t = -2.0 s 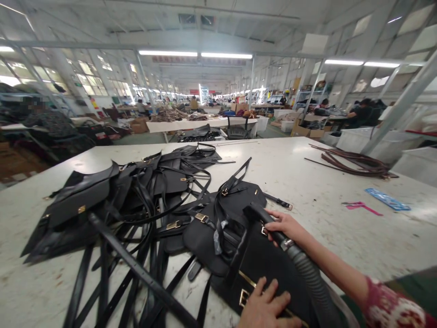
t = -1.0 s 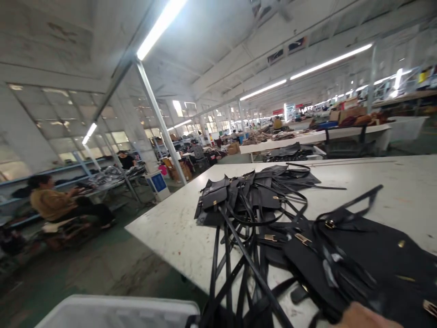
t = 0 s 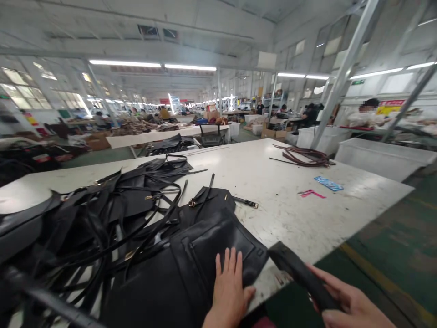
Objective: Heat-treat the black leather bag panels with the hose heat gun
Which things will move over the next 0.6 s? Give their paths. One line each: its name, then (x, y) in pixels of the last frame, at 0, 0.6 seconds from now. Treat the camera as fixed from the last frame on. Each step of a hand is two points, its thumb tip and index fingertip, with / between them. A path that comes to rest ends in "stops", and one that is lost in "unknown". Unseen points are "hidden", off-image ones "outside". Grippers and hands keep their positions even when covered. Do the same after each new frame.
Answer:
left hand: (251, 286)/(243, 252) (251, 299)/(253, 268)

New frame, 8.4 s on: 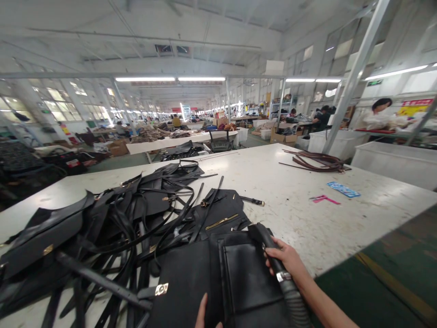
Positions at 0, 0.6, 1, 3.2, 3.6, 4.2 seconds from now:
black heat gun with ribbed hose: (270, 248) (317, 260) hidden hidden hidden (265, 217)
black leather bag panel with gold zipper: hidden (226, 198) (233, 283) (87, 212) stops
black leather bag panel with gold zipper: (215, 217) (215, 217) (215, 217) (210, 239) (215, 255) (217, 255)
right hand: (268, 248)/(267, 235) (322, 276)/(321, 257) unknown

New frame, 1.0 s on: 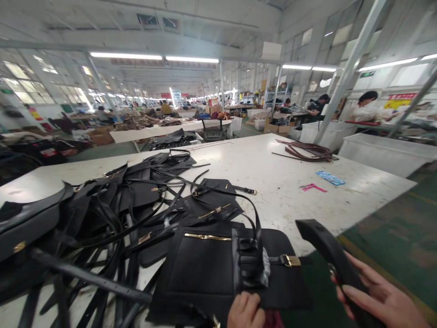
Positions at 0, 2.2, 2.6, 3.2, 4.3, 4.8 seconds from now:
black heat gun with ribbed hose: hidden hidden hidden (258, 207) (200, 217) (198, 283)
black leather bag panel with gold zipper: (225, 269) (61, 205) stops
black leather bag panel with gold zipper: (205, 208) (202, 231) (207, 248) (208, 246) (195, 253) (204, 258)
left hand: (262, 311)/(261, 316) (211, 229)/(208, 212) (217, 256)/(223, 238) (245, 278)/(244, 243) (249, 273)/(246, 244) (260, 288)/(255, 258)

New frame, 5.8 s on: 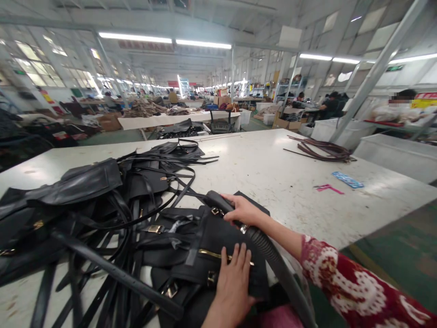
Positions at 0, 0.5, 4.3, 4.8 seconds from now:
black heat gun with ribbed hose: (227, 209) (314, 306) (253, 291) (235, 279)
black leather bag panel with gold zipper: (201, 246) (215, 238) (129, 323) (133, 327)
left hand: (264, 299)/(255, 253) (241, 292)/(249, 267) (192, 305)/(191, 293) (197, 300)/(199, 293)
right hand: (225, 220)/(220, 201) outside/(299, 288) outside/(252, 269) outside/(241, 263)

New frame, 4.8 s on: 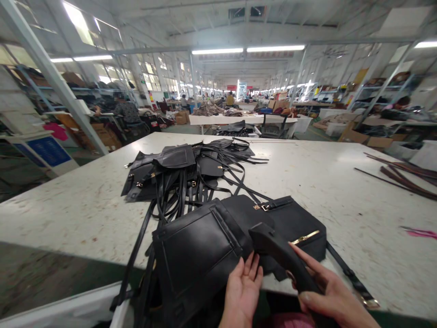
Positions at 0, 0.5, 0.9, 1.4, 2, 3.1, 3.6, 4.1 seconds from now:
black heat gun with ribbed hose: (285, 255) (280, 272) (281, 263) (278, 272) outside hidden (260, 309) hidden
black leather bag panel with gold zipper: (201, 251) (202, 255) (208, 257) (209, 242) (213, 246) (217, 248) (223, 247) (227, 251)
left hand: (245, 258)/(247, 255) (247, 258)/(246, 261) (261, 271)/(262, 274) (212, 316)/(203, 304) (179, 296)/(182, 293) (210, 309)/(211, 308) (224, 306)/(224, 295) (189, 277)/(189, 270)
right hand: (303, 299)/(290, 247) (308, 327)/(283, 265) (306, 308)/(289, 255) (294, 319)/(278, 262) outside/(209, 308) unknown

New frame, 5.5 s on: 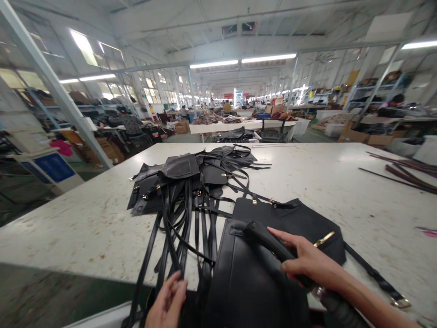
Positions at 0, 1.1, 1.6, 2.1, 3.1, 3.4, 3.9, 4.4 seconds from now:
black heat gun with ribbed hose: (273, 244) (247, 219) (261, 224) (362, 245) (298, 225) (282, 217) (349, 287) (363, 288)
black leather bag panel with gold zipper: (253, 273) (254, 251) (261, 234) (242, 207) (211, 164) stops
black leather bag panel with gold zipper: (300, 232) (300, 232) (300, 232) (300, 232) (285, 229) (288, 231) (292, 234) (293, 234)
left hand: (195, 268)/(190, 257) (235, 233)/(235, 224) (251, 234)/(249, 232) unknown
right hand: (284, 270)/(267, 229) (252, 239)/(246, 209) (274, 252)/(261, 215) (365, 265)/(364, 235) (304, 239)/(287, 212) (287, 230)/(273, 207) outside/(346, 285) outside/(347, 269)

